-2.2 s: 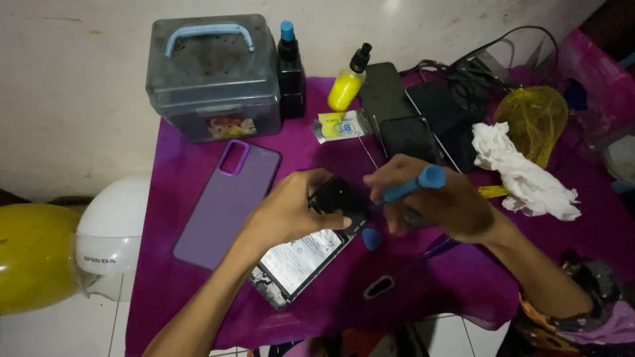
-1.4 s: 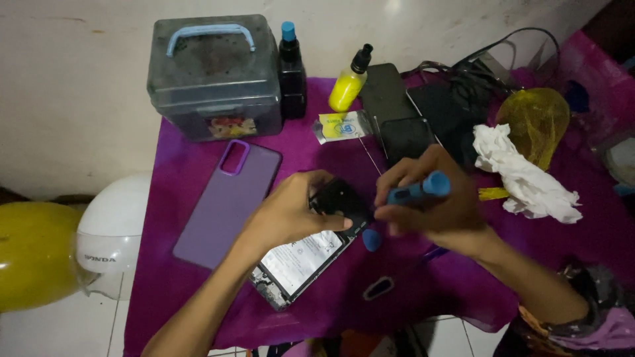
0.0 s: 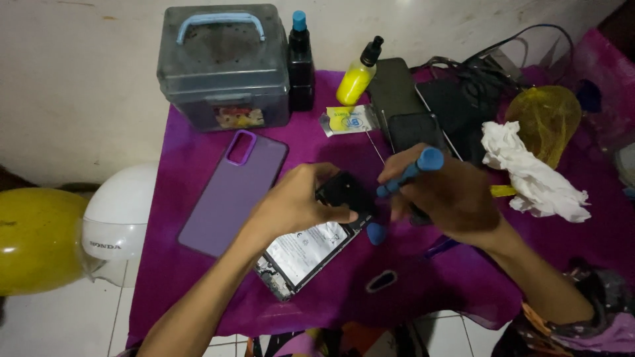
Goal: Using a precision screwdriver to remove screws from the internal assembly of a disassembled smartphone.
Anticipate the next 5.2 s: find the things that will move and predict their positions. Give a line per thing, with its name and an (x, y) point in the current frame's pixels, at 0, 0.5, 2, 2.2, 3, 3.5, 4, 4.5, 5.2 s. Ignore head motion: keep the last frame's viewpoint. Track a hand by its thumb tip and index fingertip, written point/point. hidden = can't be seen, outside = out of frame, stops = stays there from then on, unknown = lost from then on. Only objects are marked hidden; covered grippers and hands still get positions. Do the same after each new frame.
blue precision screwdriver: (399, 182) (411, 190) (410, 187) (415, 187) (413, 182) (411, 197) (419, 185) (417, 185) (408, 186)
left hand: (355, 222)/(347, 190) (357, 222)/(345, 191) (355, 223)/(345, 190) (355, 222)/(345, 194) (354, 217)/(344, 193) (354, 217)/(342, 196) (355, 217)/(345, 196) (348, 219)/(341, 202) (343, 221)/(343, 203)
right hand: (406, 179)/(381, 169) (393, 206)/(408, 186) (385, 198)/(392, 179) (387, 191)/(398, 180) (402, 195)/(395, 180) (393, 209)/(403, 194) (388, 191)/(411, 184) (406, 201)/(398, 184) (389, 201)/(389, 186)

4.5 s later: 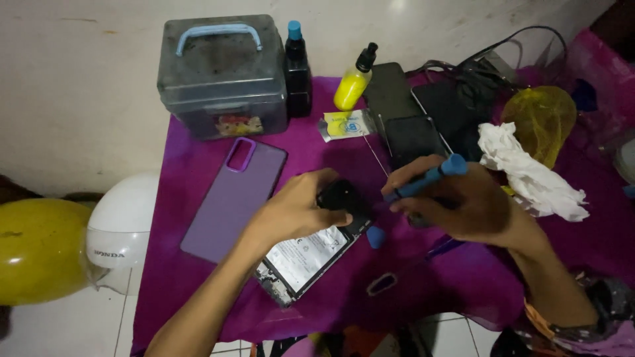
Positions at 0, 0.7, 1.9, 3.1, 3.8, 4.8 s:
blue precision screwdriver: (414, 186) (404, 187) (409, 197) (494, 204) stops
left hand: (347, 222)/(340, 206) (342, 223)/(342, 206) (339, 221)/(348, 193) (344, 225)/(351, 203) (342, 224)/(352, 200) (343, 224)/(352, 198)
right hand: (403, 202)/(395, 186) (387, 203)/(386, 188) (397, 192)/(413, 165) (471, 209)/(491, 197) (479, 207)/(494, 199) (475, 204)/(496, 195)

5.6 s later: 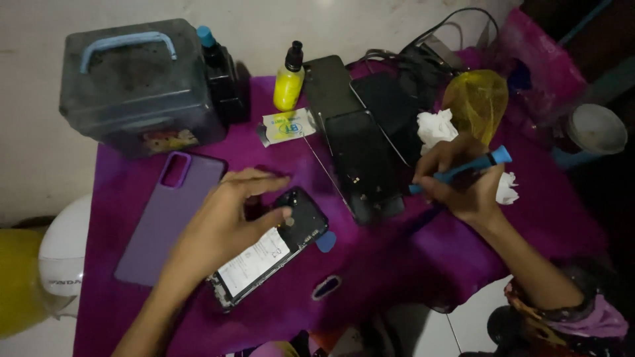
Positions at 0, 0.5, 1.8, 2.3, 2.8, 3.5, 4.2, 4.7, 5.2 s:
blue precision screwdriver: (443, 178) (460, 170) (461, 173) (468, 167) (473, 165) (468, 162) (364, 164) (364, 175) (356, 189)
disassembled smartphone with exposed battery: (268, 248) (266, 237) (266, 237) (266, 237) (266, 237) (269, 245) (244, 245) (236, 251) (234, 259)
left hand: (289, 215)/(289, 182) (379, 217)/(378, 204) (387, 218)/(388, 209) (377, 209)/(378, 210) (357, 216)/(355, 216) (289, 236)/(266, 198) (272, 223)/(268, 202) (261, 233)/(263, 214) (270, 233)/(281, 215)
right hand: (416, 180)/(445, 169) (432, 170)/(461, 162) (433, 166)/(462, 162) (441, 159)/(469, 157) (449, 158)/(475, 156) (449, 162)/(473, 152) (345, 174)/(367, 156) (351, 183)/(368, 163) (348, 204)/(364, 183)

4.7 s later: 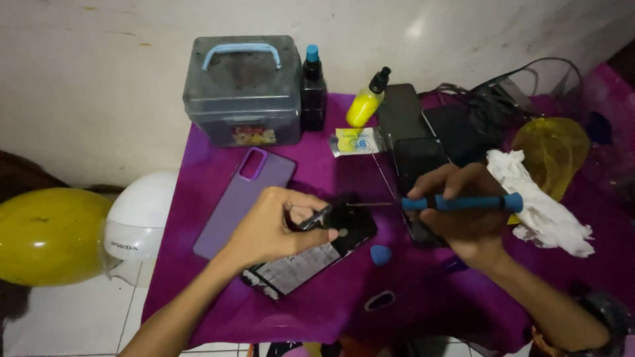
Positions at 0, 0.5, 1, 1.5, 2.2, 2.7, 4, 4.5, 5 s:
blue precision screwdriver: (436, 202) (436, 214) (425, 223) (425, 226) (426, 226) (425, 229) (427, 227) (424, 233) (422, 235)
left hand: (330, 238)/(334, 221) (345, 239)/(354, 225) (342, 239)/(353, 227) (341, 240)/(348, 236) (342, 234)/(349, 238) (342, 231)/(345, 241) (341, 231)/(350, 229) (340, 231)/(350, 228) (341, 229)/(342, 238)
right hand: (420, 208)/(443, 191) (425, 226)/(446, 209) (410, 236)/(434, 218) (411, 237)/(435, 223) (411, 235)/(434, 223) (408, 237)/(433, 226) (412, 235)/(433, 226) (409, 241)/(433, 237) (407, 243)/(433, 249)

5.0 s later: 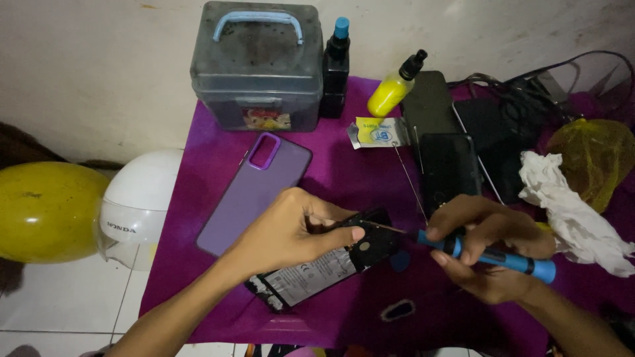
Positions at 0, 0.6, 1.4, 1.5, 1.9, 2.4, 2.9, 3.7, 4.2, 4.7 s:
blue precision screwdriver: (454, 246) (454, 247) (455, 248) (454, 249) (453, 249) (461, 246) (460, 249) (453, 259) (449, 262) (439, 276)
left hand: (363, 233)/(363, 242) (365, 231)/(360, 247) (365, 230)/(369, 237) (365, 230)/(369, 237) (361, 225)/(344, 251) (359, 224)/(344, 246) (362, 226)/(348, 247) (362, 225)/(344, 248) (356, 224)/(319, 247) (358, 222)/(338, 247)
right hand: (435, 252)/(469, 263) (435, 252)/(466, 266) (436, 255)/(465, 266) (432, 256)/(458, 267) (432, 255)/(457, 265) (440, 252)/(474, 255) (439, 254)/(472, 256) (427, 263)/(456, 263) (426, 275)/(452, 264) (427, 278)/(401, 255)

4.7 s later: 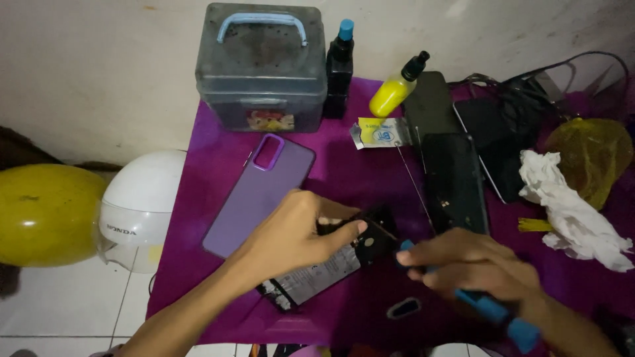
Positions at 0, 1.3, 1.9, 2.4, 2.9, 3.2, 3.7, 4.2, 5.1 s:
blue precision screwdriver: (442, 277) (417, 234) (412, 196) (393, 205) (394, 214) (397, 203) (398, 205) (394, 212) (392, 209)
disassembled smartphone with exposed battery: (329, 258) (326, 250) (301, 223) (293, 221) stops
left hand: (363, 225)/(343, 249) (358, 221)/(333, 236) (326, 190)/(317, 214) (325, 193)/(312, 205) (326, 193)/(315, 202) (328, 195)/(314, 206) (329, 200)/(310, 210) (329, 199)/(303, 212) (325, 198)/(312, 209)
right hand: (430, 279)/(404, 257) (446, 259)/(430, 194) (417, 214)/(424, 203) (398, 207)/(407, 229) (395, 226)/(395, 216) (387, 206)/(398, 181) (379, 204)/(396, 198) (379, 207)/(386, 201) (373, 207)/(382, 194)

